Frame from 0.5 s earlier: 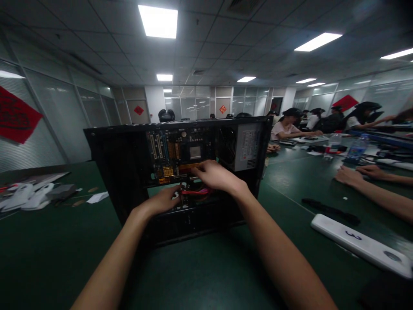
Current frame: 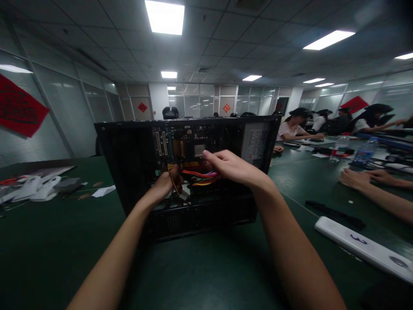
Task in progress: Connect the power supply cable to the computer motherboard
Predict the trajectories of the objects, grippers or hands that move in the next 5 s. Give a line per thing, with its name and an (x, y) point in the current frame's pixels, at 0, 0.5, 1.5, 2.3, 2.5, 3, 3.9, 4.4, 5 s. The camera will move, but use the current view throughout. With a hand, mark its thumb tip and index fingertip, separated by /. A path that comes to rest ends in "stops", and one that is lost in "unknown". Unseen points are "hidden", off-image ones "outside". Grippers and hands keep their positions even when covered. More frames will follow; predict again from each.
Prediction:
multicolored power supply cable bundle: (197, 177) (200, 164) (205, 165) (190, 184) (187, 185) (184, 180) (200, 171) (192, 176) (188, 172)
left hand: (182, 167)/(185, 179) (171, 161)/(179, 165) (180, 176)/(186, 171) (175, 200)/(172, 202) (168, 203)/(165, 206) (180, 181)/(184, 174) (182, 156)/(180, 145) (191, 159)/(187, 147) (187, 158)/(181, 148)
right hand: (201, 152)/(208, 172) (207, 160)/(212, 172) (208, 152)/(212, 168) (176, 192)/(186, 198) (170, 197)/(180, 200) (180, 169)/(185, 181) (196, 153)/(192, 162) (186, 161)/(192, 172) (183, 169)/(183, 177)

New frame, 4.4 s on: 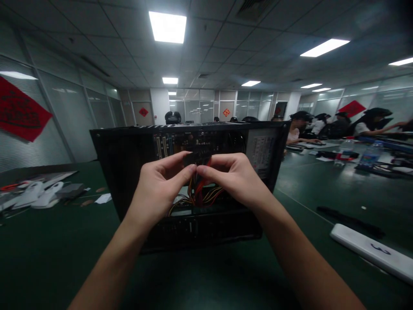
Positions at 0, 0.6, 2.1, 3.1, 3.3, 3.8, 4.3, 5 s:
multicolored power supply cable bundle: (199, 183) (195, 179) (198, 195) (202, 199) (202, 199) (205, 197) stops
left hand: (200, 166)/(194, 153) (195, 164)/(187, 154) (187, 202)/(193, 176) (204, 201)/(207, 210) (204, 203)/(208, 209) (205, 198)/(207, 202) (208, 192)/(213, 199) (209, 198)/(213, 201)
right hand: (195, 169)/(200, 180) (190, 177)/(189, 184) (199, 191)/(200, 191) (198, 187)/(206, 196) (198, 187)/(207, 196) (201, 182)/(208, 191) (203, 180)/(214, 192) (203, 181)/(212, 193)

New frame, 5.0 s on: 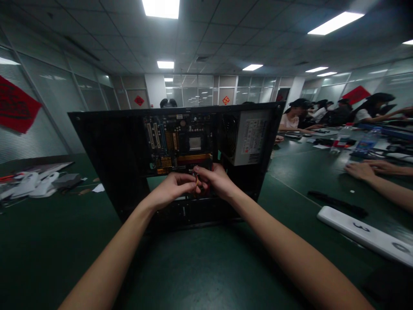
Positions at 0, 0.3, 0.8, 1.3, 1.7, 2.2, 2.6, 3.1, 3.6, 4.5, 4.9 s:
left hand: (199, 184)/(204, 188) (199, 183)/(204, 189) (199, 186)/(203, 191) (200, 184)/(205, 189) (196, 182)/(198, 185) (196, 178)/(199, 178) (185, 169)/(186, 174) (190, 170)/(191, 176) (190, 175)/(190, 183) stops
right hand: (194, 168)/(203, 180) (194, 168)/(203, 179) (193, 169)/(201, 180) (193, 168)/(201, 180) (194, 167)/(203, 177) (196, 163)/(205, 174) (200, 159)/(201, 172) (195, 163)/(194, 171) (195, 171)/(201, 178) (195, 171)/(199, 177) (195, 171)/(197, 176)

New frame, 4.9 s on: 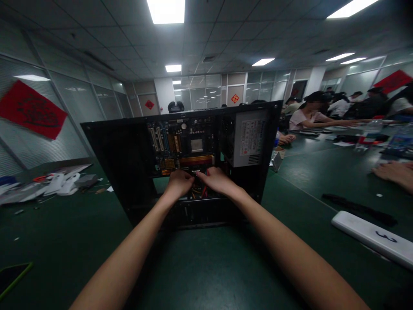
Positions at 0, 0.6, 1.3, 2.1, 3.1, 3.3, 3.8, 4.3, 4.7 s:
left hand: (193, 178)/(195, 182) (194, 177)/(195, 182) (195, 175)/(195, 182) (194, 175)/(196, 180) (199, 177)/(202, 182) (199, 180)/(203, 183) (197, 180)/(198, 183) (199, 181)/(197, 180) (197, 178)/(195, 175)

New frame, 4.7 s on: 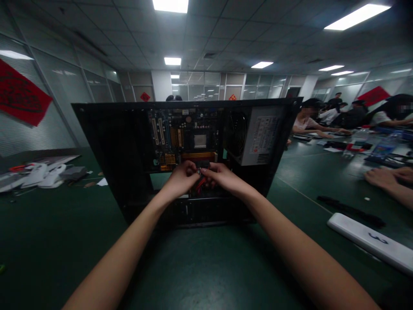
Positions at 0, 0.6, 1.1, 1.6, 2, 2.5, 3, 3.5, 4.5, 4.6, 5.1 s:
left hand: (199, 175)/(197, 172) (203, 172)/(203, 177) (203, 172)/(205, 178) (202, 171)/(207, 173) (207, 175)/(207, 176) (205, 176)/(207, 177) (200, 173)/(203, 179) (204, 173)/(204, 175) (204, 180)/(208, 176) (204, 179)/(205, 178) (204, 175)/(207, 172)
right hand: (199, 171)/(202, 175) (200, 170)/(202, 175) (199, 172)/(203, 178) (202, 172)/(200, 176) (204, 173)/(202, 176) (201, 175)/(204, 179) (201, 171)/(203, 177) (201, 172)/(206, 178) (199, 178)/(204, 184) (199, 179)/(204, 185) (202, 175)/(207, 180)

